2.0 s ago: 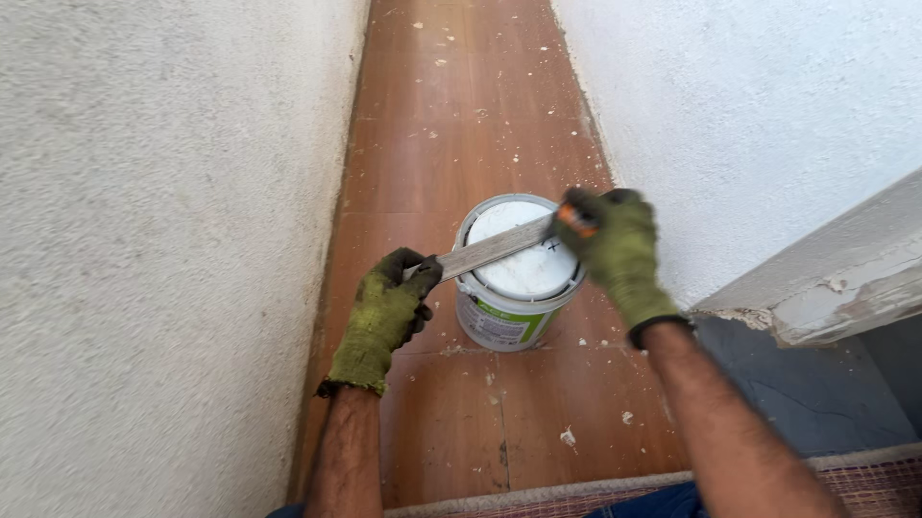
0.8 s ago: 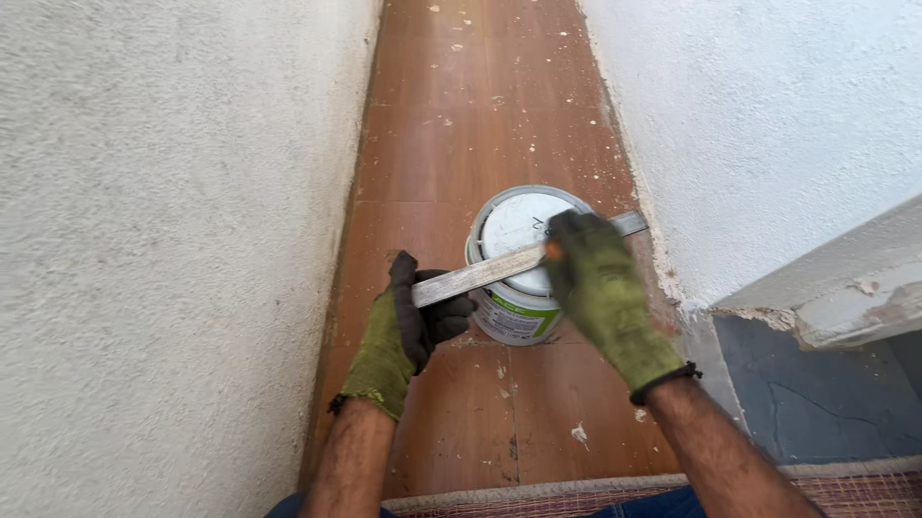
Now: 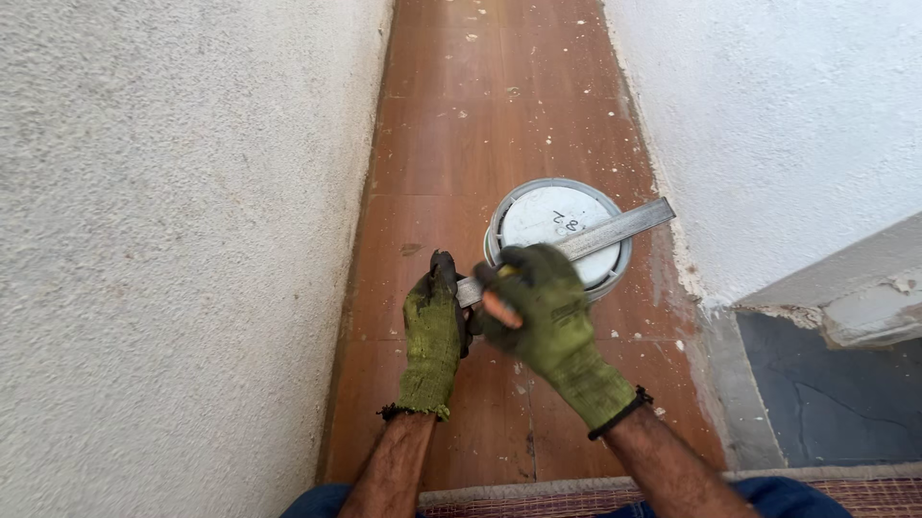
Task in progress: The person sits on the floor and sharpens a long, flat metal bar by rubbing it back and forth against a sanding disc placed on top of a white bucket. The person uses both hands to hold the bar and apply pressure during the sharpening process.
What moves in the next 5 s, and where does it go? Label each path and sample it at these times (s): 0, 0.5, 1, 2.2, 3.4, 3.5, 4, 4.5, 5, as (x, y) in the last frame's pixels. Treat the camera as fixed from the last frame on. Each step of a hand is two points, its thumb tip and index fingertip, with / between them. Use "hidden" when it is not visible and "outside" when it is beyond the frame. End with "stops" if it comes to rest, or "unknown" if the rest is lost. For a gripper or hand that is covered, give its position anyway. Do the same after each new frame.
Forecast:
long flat metal bar: (565, 252) (567, 249) (573, 244) (573, 241) (579, 236) (574, 236) stops
round orange-backed sanding disc: (510, 299) (536, 267) (530, 271) (526, 274) (537, 267) (517, 287) (522, 265) (516, 255) (534, 242)
left hand: (441, 252)/(470, 287) (447, 261)/(471, 291) (453, 261)/(474, 287) (458, 245)/(475, 273) (466, 246)/(478, 267) (462, 242)/(475, 245) (471, 248)/(475, 246) (471, 256)/(462, 238) (475, 263)/(458, 232)
right hand: (491, 325)/(479, 271) (506, 278)/(512, 238) (505, 278)/(508, 241) (506, 296)/(503, 245) (511, 284)/(513, 236) (499, 317)/(486, 274) (507, 293)/(500, 243) (500, 283)/(488, 242) (513, 262)/(507, 224)

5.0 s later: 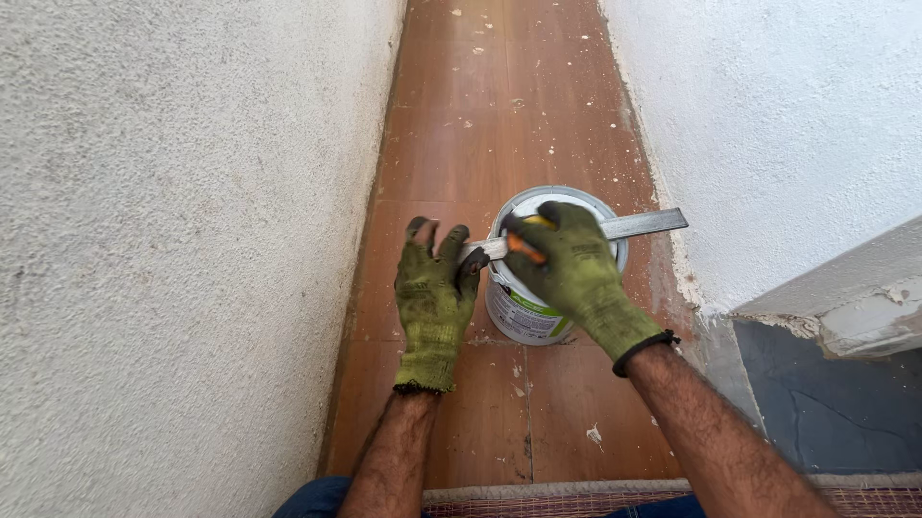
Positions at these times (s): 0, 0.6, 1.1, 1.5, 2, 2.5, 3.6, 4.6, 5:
round orange-backed sanding disc: (532, 242) (515, 258) (515, 256) (516, 249) (509, 257) (504, 257) (510, 258) (511, 255) (494, 264)
left hand: (474, 261)/(459, 231) (473, 262)/(469, 238) (471, 266)/(475, 244) (471, 266)/(472, 244) (469, 269)/(448, 226) (456, 253)/(467, 251) (446, 250)/(465, 250) stops
right hand: (511, 261)/(506, 224) (500, 284)/(485, 246) (504, 286)/(496, 241) (497, 273)/(495, 232) (490, 286)/(488, 248) (487, 282)/(482, 243) (486, 278)/(505, 227) (479, 263)/(507, 228) (471, 279)/(494, 240)

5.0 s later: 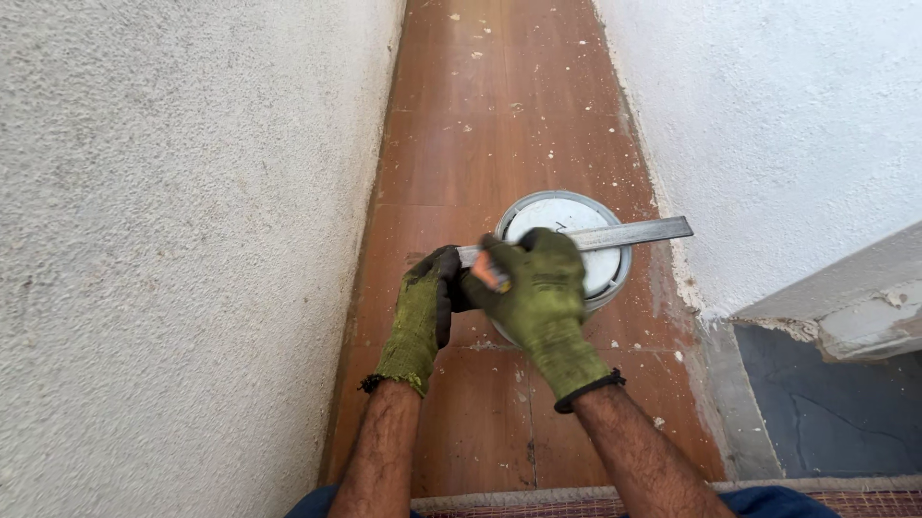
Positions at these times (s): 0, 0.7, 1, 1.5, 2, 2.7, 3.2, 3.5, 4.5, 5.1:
long flat metal bar: (573, 242) (566, 244) (566, 248) (564, 243) (570, 236) (561, 240) (531, 247) (524, 246) (460, 252) (462, 256)
round orange-backed sanding disc: (498, 270) (515, 266) (574, 249) (563, 252) (540, 255) (634, 233) (612, 241) (572, 247) (625, 237) (605, 233)
left hand: (449, 254)/(464, 254) (445, 251)/(467, 262) (454, 256)/(473, 265) (473, 262)/(454, 228) (468, 260)/(467, 262) (457, 270)/(462, 244) (430, 249)/(422, 236) (430, 249)/(430, 238) (398, 244)/(385, 235) (404, 248)/(386, 236)
right hand: (476, 285)/(498, 246) (489, 286)/(502, 246) (544, 266)/(556, 230) (552, 276)/(546, 239) (531, 284)/(525, 242) (622, 245)/(624, 212) (586, 249)/(603, 218) (557, 261)/(569, 225) (635, 248)/(602, 226) (599, 224)/(610, 214)

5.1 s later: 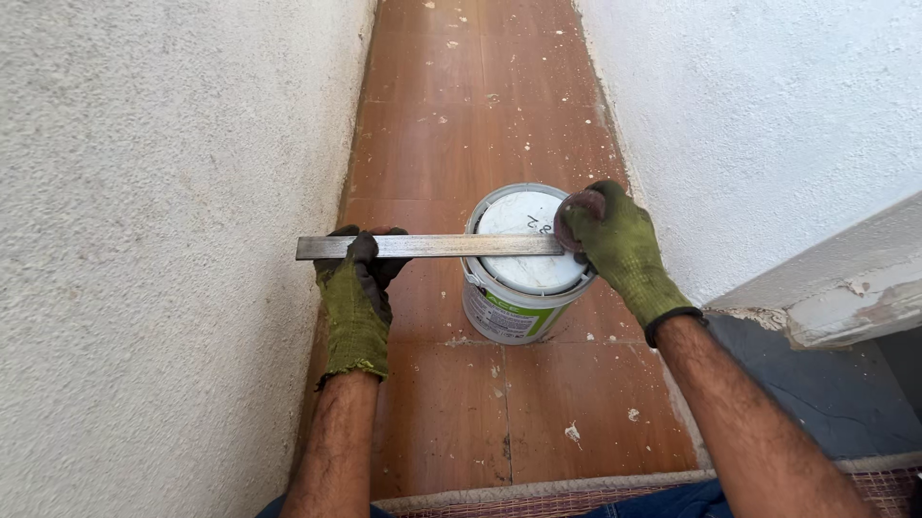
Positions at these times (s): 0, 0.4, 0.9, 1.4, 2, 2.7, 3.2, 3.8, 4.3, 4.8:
round orange-backed sanding disc: (579, 220) (579, 230) (583, 230) (548, 271) (575, 250) (533, 253) (484, 259) (531, 269) (532, 264) (566, 249)
left hand: (370, 239)/(351, 227) (364, 238)/(347, 228) (366, 240)/(349, 226) (364, 239)/(344, 229) (364, 241)/(344, 229) (358, 240)/(336, 229) (355, 243)/(336, 225) (317, 245)/(323, 236) (330, 245)/(323, 234) (333, 247)/(327, 237)
right hand: (573, 211)/(584, 200) (576, 210)/(584, 206) (578, 206)/(585, 205) (566, 274)/(552, 242) (573, 252)/(559, 233) (539, 240)/(515, 225) (460, 276)/(457, 234) (507, 287)/(517, 242) (500, 276)/(520, 245) (542, 253)/(553, 229)

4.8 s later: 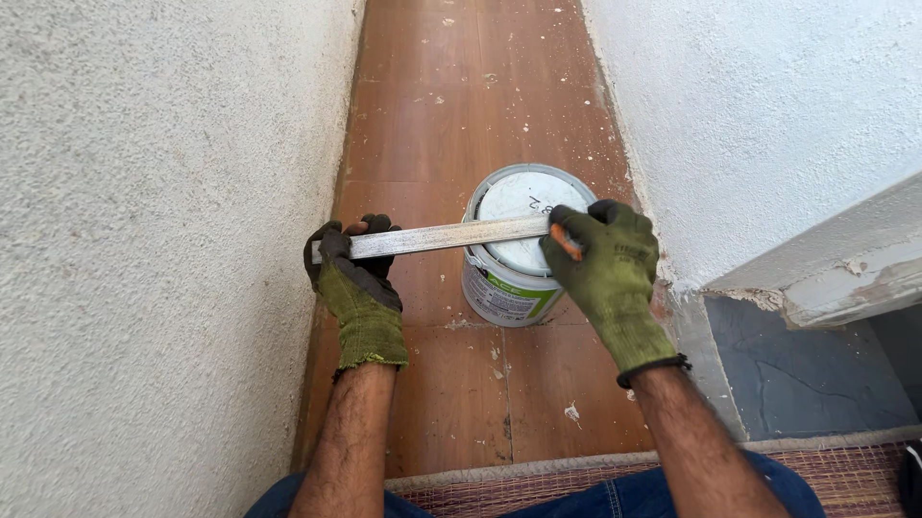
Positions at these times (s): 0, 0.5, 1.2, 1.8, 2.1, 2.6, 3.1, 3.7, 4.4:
long flat metal bar: (447, 236) (451, 236) (460, 234) (471, 230) (477, 230) (477, 229) (496, 226) (559, 219) (556, 219)
round orange-backed sanding disc: (573, 237) (569, 230) (564, 228) (563, 239) (569, 238) (548, 243) (559, 232) (539, 228) (510, 236)
left hand: (336, 236)/(330, 227) (340, 237)/(337, 228) (326, 234)/(352, 227) (353, 224)/(360, 217) (354, 215)/(359, 215) (345, 208)/(376, 229) (380, 220)/(395, 226) (424, 217)/(439, 210) (435, 235)/(447, 246)
right hand: (549, 241)/(559, 217) (541, 246)/(563, 208) (532, 242)/(549, 212) (539, 261)/(548, 222) (539, 254)/(547, 223) (524, 268)/(530, 227) (532, 249)/(542, 215) (515, 244)/(523, 207) (488, 260)/(486, 224)

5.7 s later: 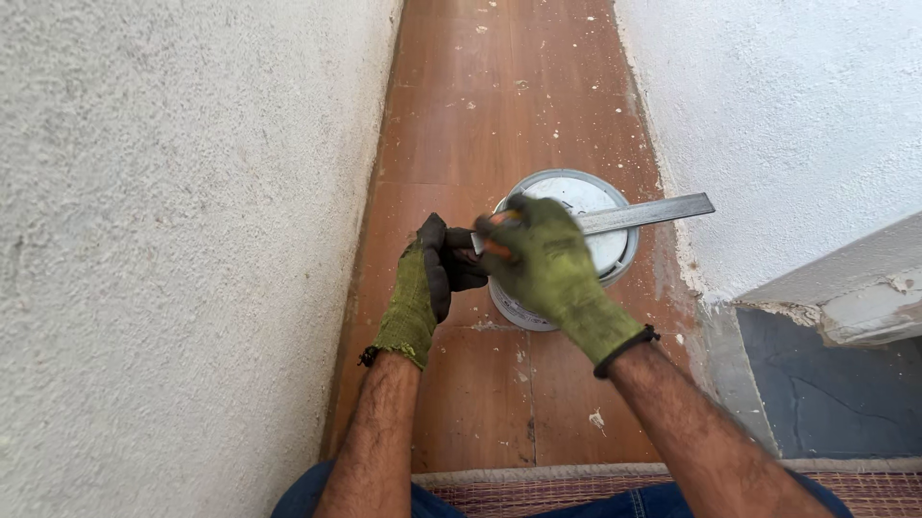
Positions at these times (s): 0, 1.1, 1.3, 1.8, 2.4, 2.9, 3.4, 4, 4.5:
round orange-backed sanding disc: (504, 237) (521, 226) (513, 236) (524, 242) (499, 248) (506, 246) (518, 242) (540, 244) (533, 246)
left hand: (432, 221)/(472, 242) (439, 218)/(479, 241) (436, 217)/(477, 241) (442, 221)/(476, 244) (439, 218)/(463, 226) (440, 220)/(477, 238) (469, 225)/(481, 236) (473, 233)/(484, 241) (476, 234)/(485, 240)
right hand: (487, 262)/(482, 223) (504, 242)/(505, 206) (499, 257)/(495, 216) (495, 265)/(507, 222) (485, 278)/(481, 233) (499, 275)/(479, 232) (507, 274)/(496, 237) (518, 259)/(526, 227) (516, 270)/(514, 233)

